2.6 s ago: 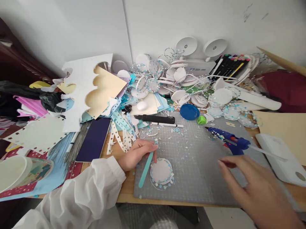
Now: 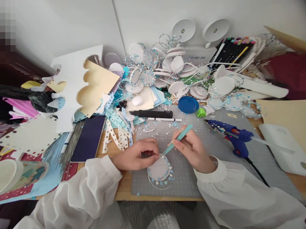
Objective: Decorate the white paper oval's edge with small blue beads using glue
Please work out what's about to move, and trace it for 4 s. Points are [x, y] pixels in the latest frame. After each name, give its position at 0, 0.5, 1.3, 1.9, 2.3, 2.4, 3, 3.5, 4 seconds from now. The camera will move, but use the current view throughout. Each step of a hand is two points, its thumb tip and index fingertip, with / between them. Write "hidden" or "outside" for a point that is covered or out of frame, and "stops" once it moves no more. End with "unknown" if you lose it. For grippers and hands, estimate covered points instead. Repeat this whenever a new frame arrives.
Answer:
teal tweezers: [178, 139] [176, 140] [174, 141] [175, 140] [175, 140] [175, 141] [176, 139] [196, 121] [212, 126]
left hand: [159, 158]/[156, 163] [160, 158]/[156, 163] [160, 159]/[156, 164] [161, 159]/[156, 164] [160, 158]/[156, 164] [161, 159]/[156, 163] [161, 159]/[157, 164] [162, 157]/[165, 156] [160, 160]/[167, 158]
right hand: [173, 140]/[174, 140] [170, 141]/[173, 143] [169, 142]/[171, 144] [170, 143]/[172, 145] [170, 141]/[172, 143] [170, 141]/[173, 143] [173, 138]/[174, 139] [187, 122]/[194, 120] [197, 120]/[201, 122]

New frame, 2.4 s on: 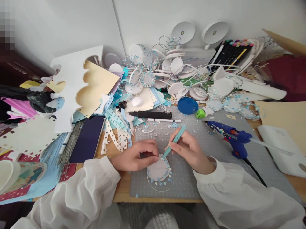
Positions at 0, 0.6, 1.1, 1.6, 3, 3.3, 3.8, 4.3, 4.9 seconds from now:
teal tweezers: [175, 141] [175, 140] [196, 122] [212, 126] [176, 140] [175, 140] [173, 139] [173, 142] [183, 129]
left hand: [160, 159]/[156, 163] [160, 159]/[156, 164] [161, 157]/[165, 157] [160, 160]/[167, 158] [156, 146]/[152, 146] [155, 146]/[150, 147] [154, 148]/[150, 149] [155, 155]/[151, 155] [147, 138]/[147, 149]
right hand: [170, 142]/[173, 143] [173, 139]/[174, 139] [187, 122]/[194, 121] [197, 121]/[201, 122] [175, 143]/[178, 144] [174, 143]/[177, 145] [173, 142]/[176, 143] [174, 145]/[178, 146] [183, 133]/[183, 129]

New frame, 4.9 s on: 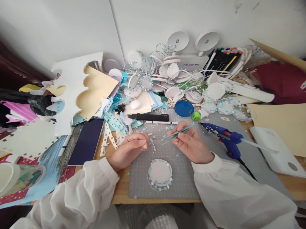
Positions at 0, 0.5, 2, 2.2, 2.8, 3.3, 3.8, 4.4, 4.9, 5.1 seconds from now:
teal tweezers: [178, 132] [172, 138] [173, 144] [173, 144] [174, 147] [172, 144] [179, 130] [175, 133] [169, 138] [171, 136]
left hand: [145, 141]/[145, 151] [151, 145]/[152, 144] [150, 147]/[152, 147] [151, 145]/[150, 146] [150, 144]/[150, 145] [151, 147]/[151, 147] [150, 145]/[148, 143] [144, 135]/[144, 145] [145, 138]/[147, 141] [145, 139]/[148, 138]
right hand: [178, 135]/[179, 132] [172, 141]/[176, 139] [170, 149]/[174, 145] [169, 149]/[173, 146] [167, 153]/[170, 150] [172, 142]/[175, 143] [180, 127]/[183, 133] [170, 132]/[171, 133] [164, 139]/[166, 139] [166, 136]/[168, 137]

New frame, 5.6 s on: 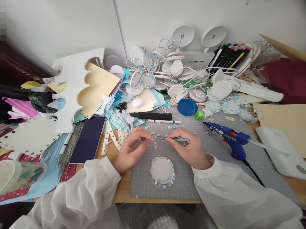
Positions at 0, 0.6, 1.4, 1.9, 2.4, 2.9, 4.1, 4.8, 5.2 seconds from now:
teal tweezers: [174, 139] [180, 133] [176, 138] [177, 138] [177, 138] [176, 138] [173, 135] [188, 126] [187, 130]
left hand: [148, 141]/[154, 145] [150, 139]/[145, 149] [156, 146]/[158, 146] [152, 142]/[154, 143] [153, 144]/[157, 146] [154, 144]/[157, 146] [156, 145]/[159, 144] [145, 134]/[146, 139] [144, 133]/[146, 131]
right hand: [168, 138]/[170, 140] [179, 131]/[180, 133] [177, 136]/[177, 137] [176, 137]/[177, 138] [176, 136]/[176, 137] [174, 137]/[176, 137] [174, 133]/[175, 134] [192, 124]/[195, 128] [190, 128]/[191, 129]

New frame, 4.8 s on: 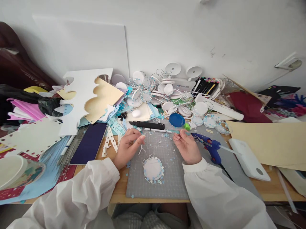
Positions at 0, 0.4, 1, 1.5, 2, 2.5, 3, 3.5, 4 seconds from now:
blue hot glue gun: [210, 143] [210, 143] [210, 143] [210, 143] [210, 143] [210, 143] [210, 143] [210, 143] [210, 132]
teal tweezers: [178, 132] [177, 135] [177, 136] [148, 142] [144, 152] [139, 150] [138, 150] [135, 156] [137, 156]
white paper oval with blue beaded edge: [153, 169] [153, 169] [153, 169] [153, 169] [153, 169] [154, 172] [155, 160] stops
left hand: [145, 136]/[145, 142] [144, 137]/[145, 135] [146, 140]/[149, 136] [147, 140]/[149, 150] [146, 137]/[145, 147] [145, 136]/[143, 145] [145, 136]/[143, 145] [147, 142]/[142, 151] [150, 144]/[143, 153]
right hand: [181, 131]/[183, 135] [179, 133]/[180, 135] [177, 134]/[178, 136] [152, 152]/[150, 152] [151, 158]/[144, 151] [167, 166]/[164, 166] [164, 155]/[161, 155] [209, 155]/[215, 150] [198, 139]/[206, 142]

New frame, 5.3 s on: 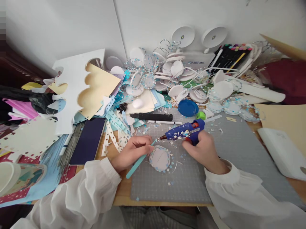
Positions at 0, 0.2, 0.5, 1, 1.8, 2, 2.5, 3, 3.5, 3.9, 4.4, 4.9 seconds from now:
blue hot glue gun: [186, 131] [187, 131] [187, 131] [193, 128] [229, 143] stops
teal tweezers: [141, 160] [141, 160] [141, 160] [141, 160] [141, 161] [141, 161] [146, 160] [182, 129] [184, 131] [176, 140] stops
white paper oval with blue beaded edge: [160, 158] [160, 158] [160, 158] [160, 158] [160, 158] [160, 158] [160, 158] [160, 158] [162, 164] [161, 171] stops
left hand: [155, 147]/[144, 157] [155, 147]/[145, 157] [155, 147]/[145, 157] [155, 147]/[145, 157] [155, 147]/[145, 157] [154, 144]/[150, 155] [149, 140]/[148, 146] [154, 145]/[152, 152] [159, 155]/[154, 164] [161, 155]/[153, 165] [161, 161]/[153, 168] [161, 160]/[154, 167]
right hand: [187, 139]/[196, 144] [187, 139]/[196, 144] [187, 139]/[196, 144] [188, 134]/[195, 141] [232, 175]/[236, 167] [210, 191]/[202, 176] [148, 152]/[143, 153] [179, 130]/[178, 131] [182, 130]/[180, 132] [177, 136]/[174, 137] [173, 140]/[172, 142] [172, 143]/[171, 144]

